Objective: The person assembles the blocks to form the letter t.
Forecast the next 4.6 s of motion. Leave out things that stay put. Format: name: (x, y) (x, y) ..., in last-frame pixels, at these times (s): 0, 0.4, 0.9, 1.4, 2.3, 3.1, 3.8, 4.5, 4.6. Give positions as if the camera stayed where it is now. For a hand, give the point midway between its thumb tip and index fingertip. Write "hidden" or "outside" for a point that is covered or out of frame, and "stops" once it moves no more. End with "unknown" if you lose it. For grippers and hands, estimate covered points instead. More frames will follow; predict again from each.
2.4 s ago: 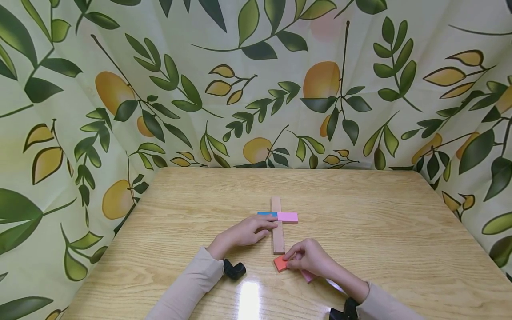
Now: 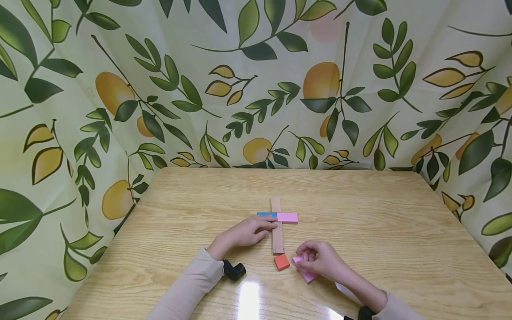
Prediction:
right hand: (300, 265) (305, 265) (309, 268) (308, 271) (307, 273) (307, 274) stops

